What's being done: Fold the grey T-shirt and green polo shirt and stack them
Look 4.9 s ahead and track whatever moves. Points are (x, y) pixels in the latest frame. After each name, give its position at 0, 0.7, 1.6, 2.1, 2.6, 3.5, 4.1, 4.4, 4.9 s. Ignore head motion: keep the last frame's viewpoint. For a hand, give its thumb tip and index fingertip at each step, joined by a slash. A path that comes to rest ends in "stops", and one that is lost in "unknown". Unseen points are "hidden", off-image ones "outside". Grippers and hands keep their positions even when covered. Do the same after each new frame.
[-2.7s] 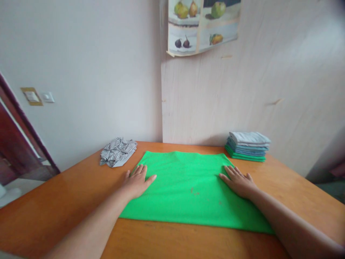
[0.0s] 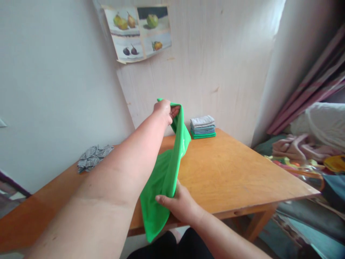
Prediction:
green polo shirt: (167, 169) (168, 153) (147, 149) (156, 178) (158, 178) (163, 180) stops
left hand: (171, 103)/(172, 101) (95, 105)/(94, 107) (97, 154)/(95, 156) (98, 202)/(95, 199) (88, 214)/(89, 209) (114, 187)/(118, 183) (118, 173)/(123, 168) (125, 165)/(124, 169) (125, 165)/(126, 163)

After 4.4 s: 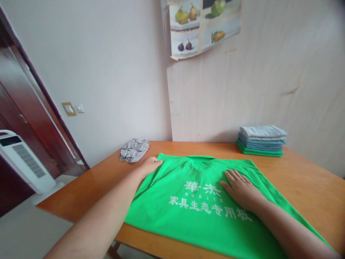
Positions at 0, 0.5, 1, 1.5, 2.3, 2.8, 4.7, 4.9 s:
left hand: (160, 164)/(158, 167) (160, 163)/(160, 161) (170, 166)/(168, 162) (189, 161)/(187, 156) (216, 163)/(211, 155) (224, 172)/(217, 161) (181, 167)/(176, 160) (190, 180)/(184, 168)
right hand: (222, 183)/(225, 173) (222, 183)/(225, 174) (221, 182)/(225, 173) (221, 182)/(225, 172) (221, 182)/(224, 171) (253, 163)/(247, 160) (233, 166)/(228, 164) (217, 183)/(218, 171)

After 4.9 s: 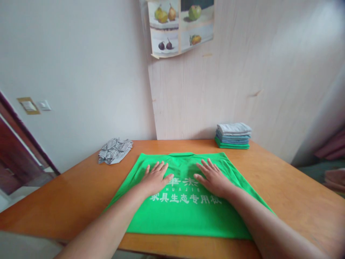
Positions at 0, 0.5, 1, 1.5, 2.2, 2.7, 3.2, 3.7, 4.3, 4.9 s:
green polo shirt: (184, 190) (184, 190) (184, 190) (184, 190) (183, 195) (184, 207) (184, 197) (185, 191) stops
left hand: (172, 176)/(167, 165) (173, 183)/(168, 169) (149, 196)/(147, 181) (120, 182)/(125, 174) (110, 235)/(120, 221) (97, 245)/(104, 241) (110, 203)/(111, 200) (119, 188)/(119, 186) (138, 192)/(139, 179) (141, 201)/(141, 185)

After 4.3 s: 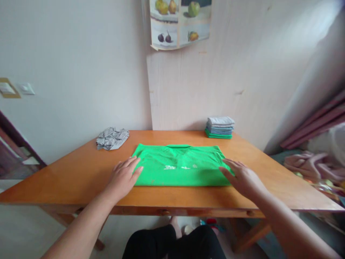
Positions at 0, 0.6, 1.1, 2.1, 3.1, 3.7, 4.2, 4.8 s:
green polo shirt: (180, 166) (180, 166) (180, 166) (180, 166) (180, 166) (178, 167) (179, 158) (178, 150)
left hand: (140, 169)/(139, 161) (142, 177)/(140, 167) (146, 171)/(143, 160) (180, 182)/(180, 169) (143, 178)/(142, 167) (124, 186)/(131, 181) (130, 164)/(134, 163) (141, 140)/(142, 142)
right hand: (221, 171)/(221, 163) (217, 178)/(218, 167) (216, 175)/(216, 164) (181, 194)/(178, 174) (220, 179)/(219, 166) (236, 185)/(228, 180) (230, 162)/(227, 164) unknown

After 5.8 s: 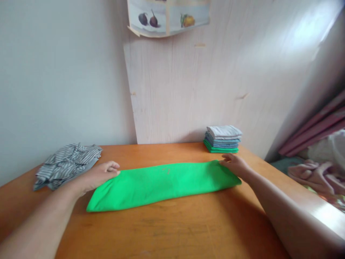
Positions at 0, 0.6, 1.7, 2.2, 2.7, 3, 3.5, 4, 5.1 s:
green polo shirt: (169, 183) (169, 188) (151, 221) (154, 220) (155, 218) (154, 218) (153, 216) (156, 232) (156, 232)
left hand: (122, 171)/(120, 169) (136, 193)/(134, 175) (213, 192)/(207, 188) (223, 189)/(214, 193) (217, 185)/(212, 181) (215, 189)/(208, 184) (211, 189)/(207, 183) (206, 195)/(205, 189) (213, 209)/(202, 186)
right hand: (220, 161)/(220, 158) (208, 178)/(208, 167) (237, 195)/(237, 193) (234, 175)/(231, 183) (231, 191)/(232, 187) (233, 189)/(231, 190) (224, 184)/(228, 187) (226, 193)/(212, 182) (220, 191)/(217, 176)

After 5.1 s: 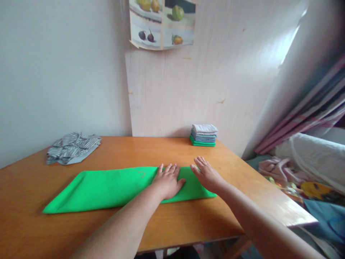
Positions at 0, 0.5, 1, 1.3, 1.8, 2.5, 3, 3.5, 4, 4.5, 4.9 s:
left hand: (185, 179)/(181, 167) (184, 179)/(180, 166) (161, 182)/(158, 170) (162, 184)/(158, 171) (157, 180)/(158, 171) (153, 180)/(153, 170) (145, 178)/(148, 171) (130, 184)/(126, 172) (94, 173)/(94, 174) (95, 171)/(81, 176) (90, 168)/(82, 172)
right hand: (191, 168)/(192, 161) (185, 178)/(189, 167) (184, 179)/(189, 167) (186, 179)/(191, 168) (159, 182)/(164, 168) (152, 179)/(155, 168) (147, 189)/(152, 172) (150, 190)/(153, 173) (150, 191)/(152, 175) stops

